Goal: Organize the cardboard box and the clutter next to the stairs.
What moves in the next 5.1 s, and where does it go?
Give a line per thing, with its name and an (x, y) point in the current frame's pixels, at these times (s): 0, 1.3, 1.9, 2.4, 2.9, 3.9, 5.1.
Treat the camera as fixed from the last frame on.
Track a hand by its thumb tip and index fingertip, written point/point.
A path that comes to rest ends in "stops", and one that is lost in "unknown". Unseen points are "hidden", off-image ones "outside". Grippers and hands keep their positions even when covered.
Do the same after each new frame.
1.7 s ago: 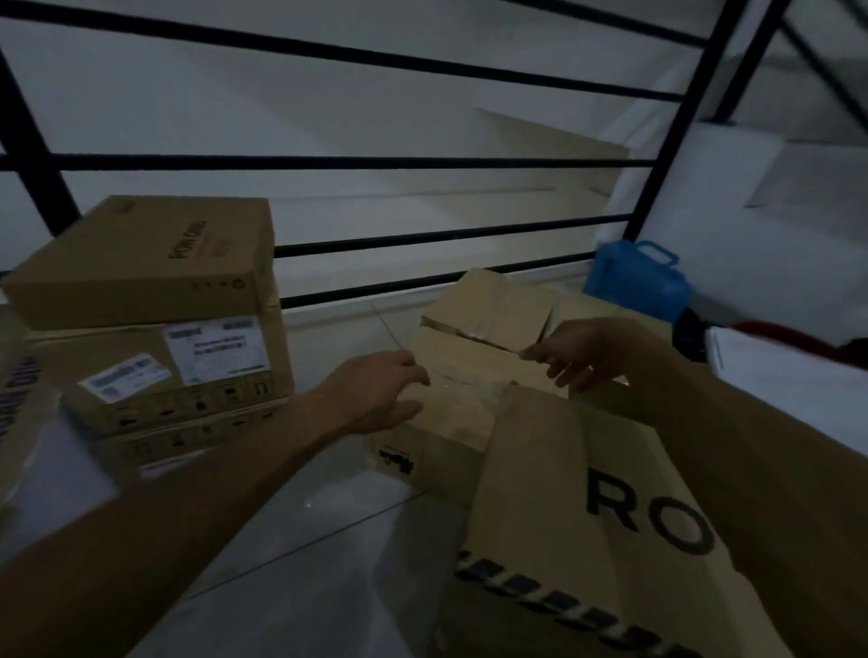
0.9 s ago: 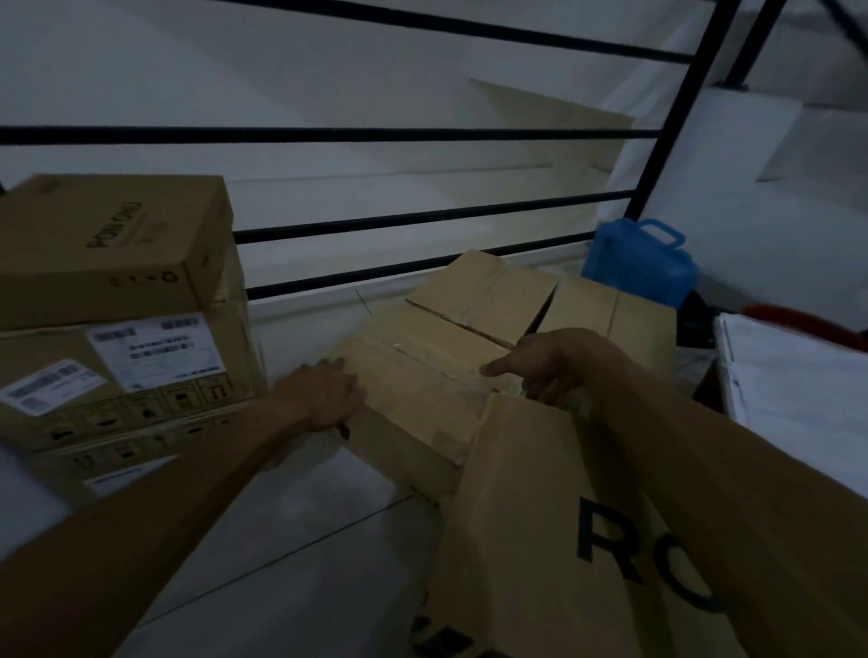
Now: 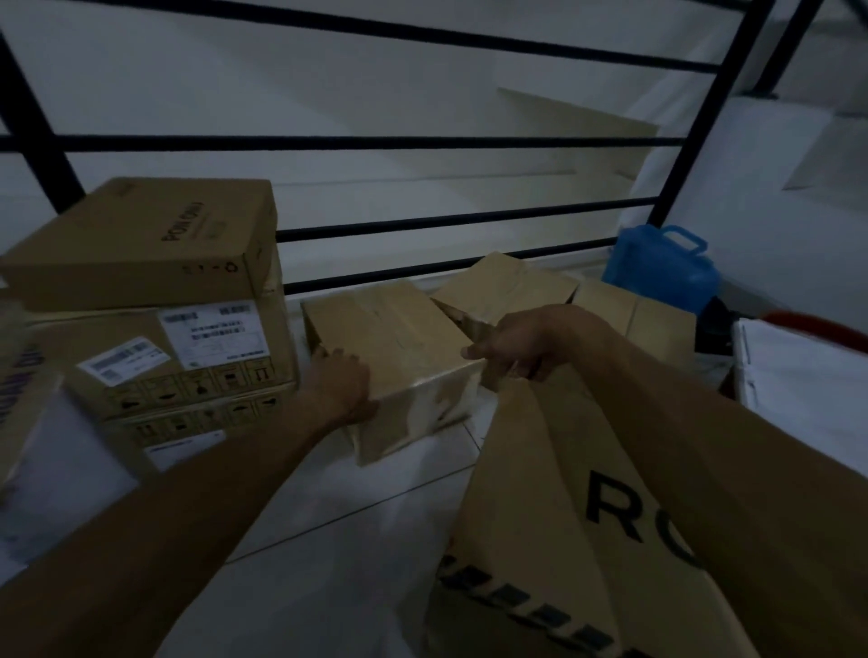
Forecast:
plain taped cardboard box: (396, 360) (335, 324) (343, 337) stops
large ROBOT cardboard box: (576, 529) (576, 529) (576, 529) (568, 529) (559, 529) (423, 499) (276, 435)
left hand: (378, 399)/(353, 378) (332, 375)/(336, 356) (577, 358)/(539, 350) unknown
right hand: (459, 352)/(492, 362) (370, 370)/(383, 358) (568, 312)/(592, 317) unknown

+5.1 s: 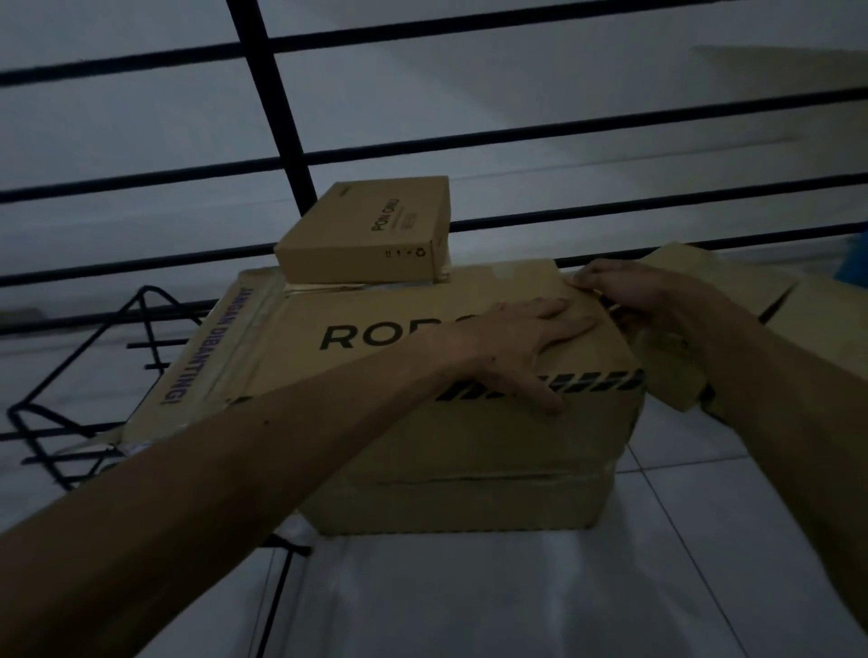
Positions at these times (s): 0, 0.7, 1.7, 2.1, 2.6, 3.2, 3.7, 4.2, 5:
large ROBOT cardboard box: (441, 400) (433, 396) (488, 360) stops
taped cardboard box with handling symbols: (705, 292) (705, 292) (705, 292) (692, 303) (692, 306) (714, 317) (673, 225) (560, 250) (525, 245)
left hand: (564, 404)/(590, 308) (450, 296)/(463, 227) (654, 250)/(632, 256) (658, 275)/(620, 270) (669, 289)/(627, 283) (702, 258)/(662, 263) (637, 209)/(590, 209) (533, 250)/(492, 234) (518, 221)/(493, 198)
right hand: (570, 273)/(569, 290) (576, 285)/(596, 314) (715, 286)/(729, 296) (720, 299)/(736, 311) (727, 303)/(738, 317) (771, 268)/(791, 285) (726, 191)/(760, 210) (623, 225)/(622, 232) (589, 228)/(585, 256)

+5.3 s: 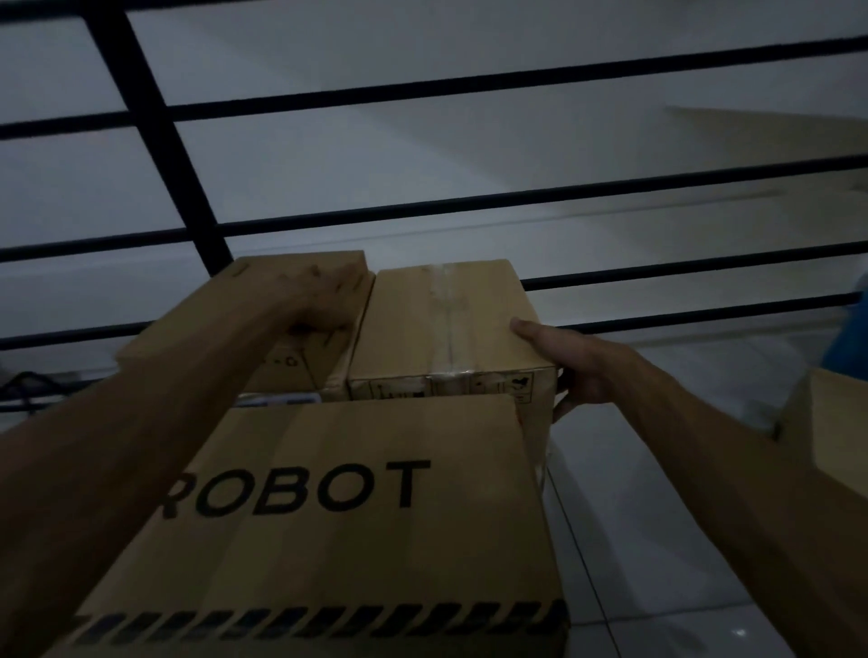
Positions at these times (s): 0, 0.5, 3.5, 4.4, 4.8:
large ROBOT cardboard box: (332, 522) (332, 522) (330, 522) (371, 462) (371, 462)
right hand: (509, 320)/(521, 352) (510, 321)/(522, 351) (452, 548)/(469, 437) (582, 342)/(570, 367) (864, 393)/outside

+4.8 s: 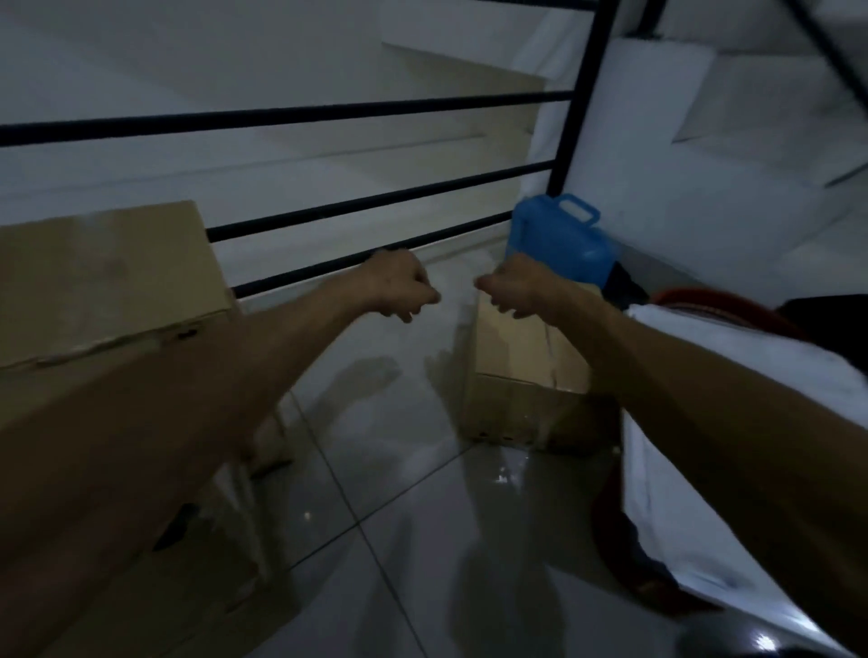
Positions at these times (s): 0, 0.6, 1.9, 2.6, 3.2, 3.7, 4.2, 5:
small cardboard box with center seam: (536, 366) (538, 333) (362, 323) (333, 334) (328, 338) (326, 339) (323, 356) (323, 356)
small whiteboard with black corners: (739, 448) (739, 448) (739, 448) (739, 448) (739, 448) (739, 448) (739, 448) (762, 469)
left hand: (439, 294)/(425, 303) (505, 374)/(499, 342) (370, 385)/(358, 361) (346, 392)/(317, 380) (287, 288)/(273, 262) (259, 315)/(244, 269) (364, 311)/(329, 289) (678, 409)/(641, 404)
right hand: (477, 279)/(491, 295) (522, 355)/(560, 359) (426, 352)/(435, 309) (401, 341)/(409, 331) (350, 343)/(407, 320) (361, 350)/(408, 318) (441, 288)/(465, 288) outside

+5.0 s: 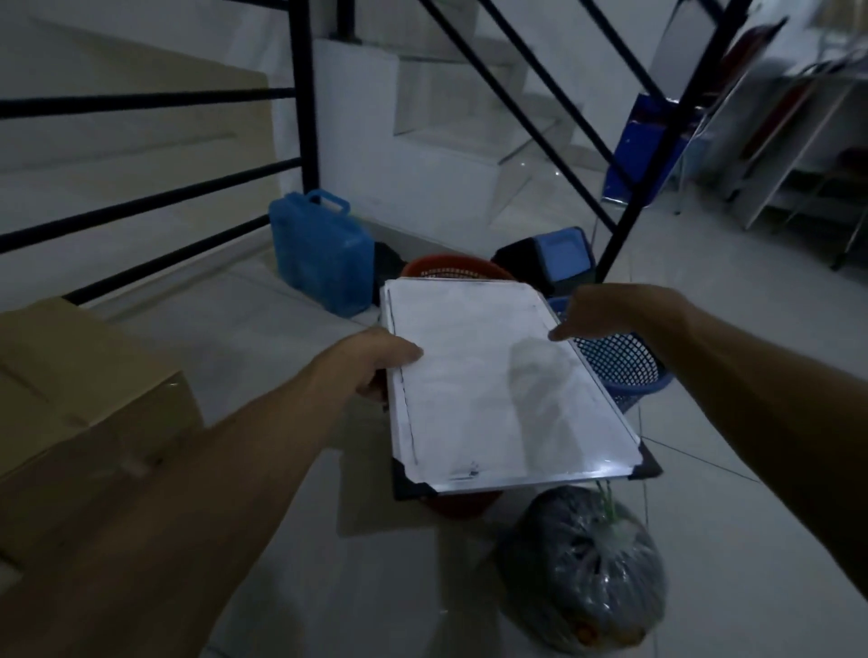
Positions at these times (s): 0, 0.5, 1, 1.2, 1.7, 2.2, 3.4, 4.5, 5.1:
small whiteboard with black corners: (502, 380) (478, 361) (398, 282) (335, 262) (106, 234) outside outside outside outside
left hand: (425, 357)/(404, 362) (382, 311)/(381, 324) (299, 205)/(311, 229) (155, 154)/(196, 198) outside outside unknown
right hand: (543, 333)/(574, 323) (534, 337)/(563, 357) (482, 254)/(493, 286) (417, 232)/(424, 260) (154, 225)/(182, 267) (7, 257)/outside unknown

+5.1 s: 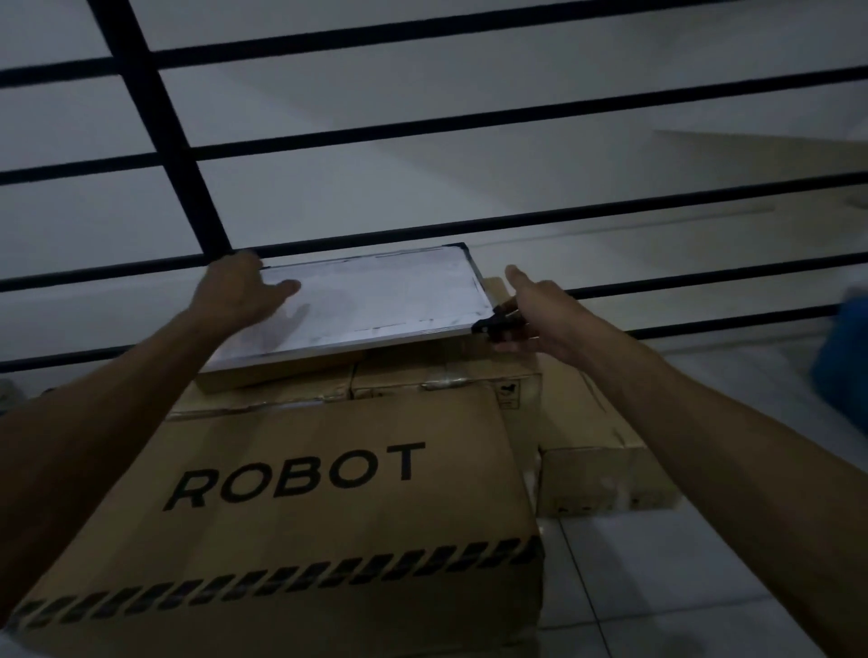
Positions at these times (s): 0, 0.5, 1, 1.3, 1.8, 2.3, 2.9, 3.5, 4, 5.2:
small whiteboard with black corners: (355, 305) (444, 265) (444, 265) (444, 265) (444, 265) (444, 265) (444, 265) (444, 265) hidden hidden
red mesh wastebasket: outside outside outside outside outside outside outside (776, 340) outside outside
left hand: (301, 282)/(259, 279) (587, 258)/(569, 262) outside outside outside outside (818, 309)/(809, 297) (712, 366)/(691, 357) (781, 374)/(753, 364) outside
right hand: (507, 268)/(497, 305) (665, 282)/(673, 319) outside outside outside outside outside (792, 366)/(787, 364) outside outside

